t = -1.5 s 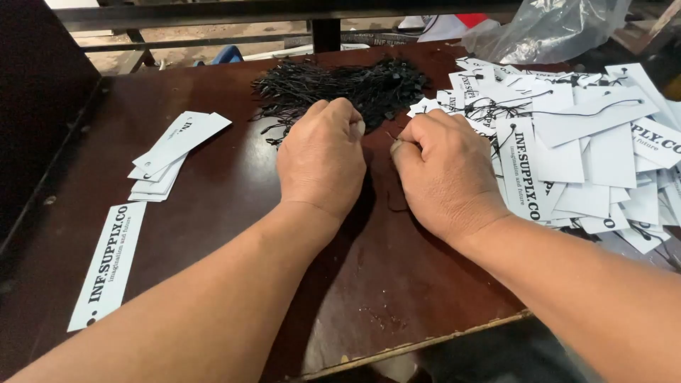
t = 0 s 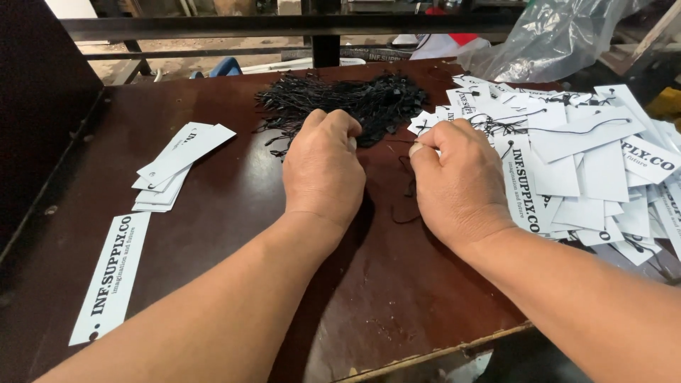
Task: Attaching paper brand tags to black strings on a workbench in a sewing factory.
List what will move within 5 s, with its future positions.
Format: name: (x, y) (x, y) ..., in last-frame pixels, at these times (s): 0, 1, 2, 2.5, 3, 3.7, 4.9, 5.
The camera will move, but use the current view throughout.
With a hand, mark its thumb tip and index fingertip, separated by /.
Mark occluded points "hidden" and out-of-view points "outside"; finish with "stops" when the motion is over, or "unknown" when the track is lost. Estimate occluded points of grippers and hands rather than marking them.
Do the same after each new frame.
white paper brand tag: (187, 153) (187, 153) (187, 153) (187, 153) (185, 146) (172, 131) (174, 124) (165, 124)
black tag string: (402, 143) (374, 162) (379, 180) (393, 206) (384, 196) (390, 202) stops
left hand: (338, 145)/(356, 138) (369, 172)/(363, 170) (372, 157)/(366, 158) (192, 150)/(154, 137) (163, 162)/(141, 159) (132, 143)/(134, 151) (141, 153)/(145, 163) (133, 157)/(140, 164)
right hand: (427, 150)/(422, 163) (385, 167)/(381, 159) (379, 190)/(374, 191) (383, 173)/(385, 189) stops

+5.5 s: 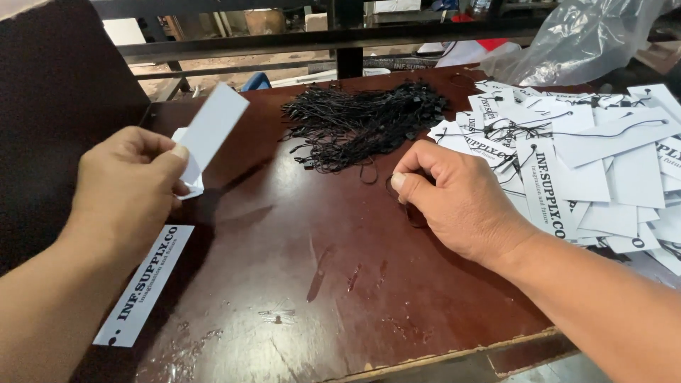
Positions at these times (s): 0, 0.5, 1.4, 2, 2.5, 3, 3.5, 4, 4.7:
white paper brand tag: (208, 133) (380, 174) (397, 201) (400, 196) (397, 201) (420, 206) (423, 210) (420, 209) (418, 189)
black tag string: (402, 204) hidden hidden hidden hidden hidden hidden hidden (365, 150)
left hand: (181, 152)/(184, 159) (338, 145)/(343, 142) (403, 156)/(408, 173) (395, 167)/(411, 168) (397, 162)/(399, 175) (396, 162)/(385, 178) (388, 164)/(383, 179) (390, 160)/(382, 178) (329, 140)/(318, 146)
right hand: (400, 179)/(403, 195) (402, 175)/(405, 183) (405, 165)/(411, 177) (412, 164)/(410, 177) (417, 172)/(415, 182) (416, 174)/(413, 185) (406, 180)/(409, 194) (400, 182)/(395, 181) (415, 165)/(429, 175)

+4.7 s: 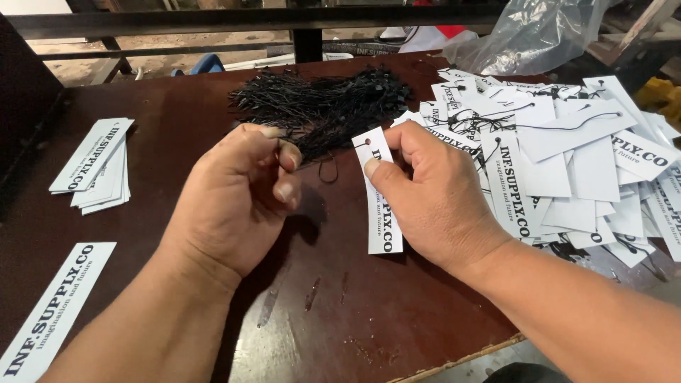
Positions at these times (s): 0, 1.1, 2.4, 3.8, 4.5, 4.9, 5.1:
white paper brand tag: (379, 197) (383, 192) (390, 180) (477, 90) (514, 108) stops
black tag string: (319, 149) (347, 154) (354, 153) (459, 57) (482, 97) hidden hidden
left hand: (276, 138)/(262, 145) (322, 171)/(305, 195) (325, 174)/(336, 183) (329, 164)/(336, 161) (327, 169)/(339, 173) (300, 167)/(316, 159) (298, 165)/(317, 159)
right hand: (376, 164)/(391, 175) (379, 159)/(384, 163) (393, 145)/(405, 154) (483, 71)/(497, 55) (543, 83)/(538, 69) (393, 132)/(378, 132) (367, 127)/(370, 130)

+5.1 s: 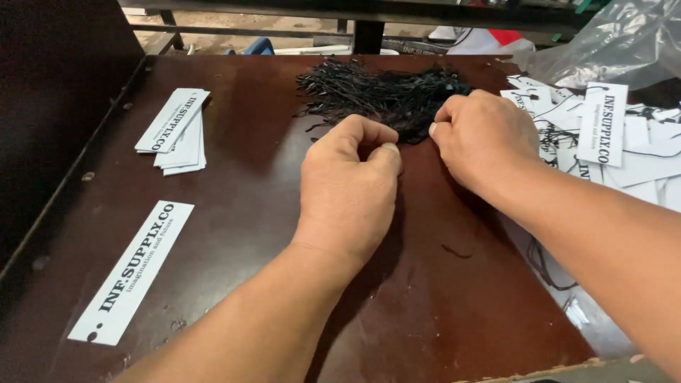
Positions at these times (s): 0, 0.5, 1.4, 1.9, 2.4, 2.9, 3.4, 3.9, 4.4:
black tag string: hidden (447, 128) (462, 166) (460, 168) (457, 171) (457, 171) (456, 173) (469, 160) (470, 154)
left hand: (384, 154)/(400, 150) (391, 162)/(409, 158) (441, 166)/(451, 169) (438, 172)/(452, 170) (441, 174)/(446, 181) (439, 176)/(445, 175) (440, 173)/(445, 177) (443, 166)/(432, 168) (428, 141)/(426, 145)
right hand: (439, 125)/(439, 129) (464, 102)/(461, 113) (481, 177)/(471, 171) (485, 176)/(474, 167) (481, 177)/(470, 166) (483, 179)/(471, 166) (480, 177)/(471, 167) (495, 164)/(491, 154) (514, 175)/(495, 164)

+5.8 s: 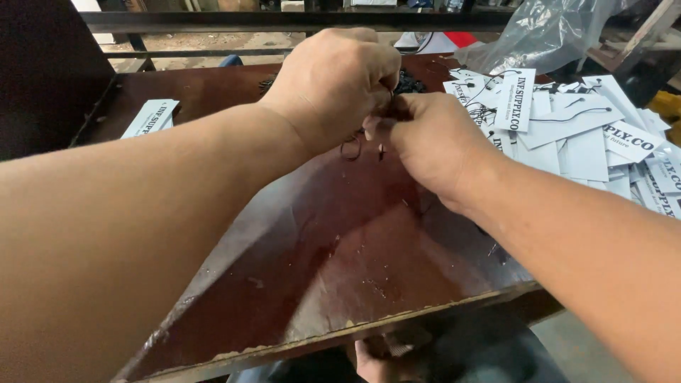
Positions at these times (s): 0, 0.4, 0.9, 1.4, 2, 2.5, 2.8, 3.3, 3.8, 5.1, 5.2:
black tag string: (383, 122) (406, 131) (420, 128) (434, 140) (394, 158) (359, 174) (357, 175) (373, 213) (372, 206) stops
left hand: (370, 92)/(377, 92) (329, 71)/(335, 82) (331, 60)/(340, 63) (319, 119)/(325, 124) (365, 153)/(358, 137) (355, 163)/(355, 152) (351, 162)/(364, 146) (355, 147)/(363, 153) (334, 176)/(344, 173) (330, 169)/(335, 155) (286, 138)/(285, 127)
right hand: (367, 127)/(371, 143) (404, 133)/(402, 161) (418, 131)/(410, 154) (444, 144)/(439, 173) (372, 155)/(360, 138) (354, 177)/(352, 171) (358, 179)/(360, 185) (367, 168)/(365, 175) (384, 150)/(380, 166) (372, 164)/(365, 177) (374, 164)/(367, 178)

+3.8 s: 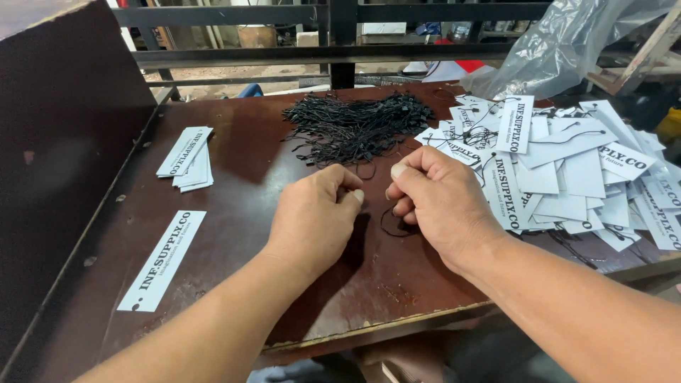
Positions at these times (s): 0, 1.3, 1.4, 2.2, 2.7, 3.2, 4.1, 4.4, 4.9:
white paper brand tag: (184, 151) (184, 151) (184, 151) (196, 140) (180, 131) (243, 118) (379, 211) (385, 211) (381, 215)
black tag string: (387, 221) (383, 223) (384, 223) (384, 221) (385, 220) (386, 223) (399, 226) stops
left hand: (353, 195)/(362, 192) (349, 189)/(353, 176) (310, 162)/(309, 152) (179, 169)/(158, 167) (103, 137)/(107, 147) (240, 140)/(240, 131) (371, 206)/(400, 185) (381, 198)/(404, 185) (377, 207)/(405, 192)
right hand: (397, 172)/(393, 186) (387, 184)/(380, 195) (388, 185)/(382, 197) (387, 182)/(388, 199) (388, 180)/(390, 196) (391, 179)/(391, 192) stops

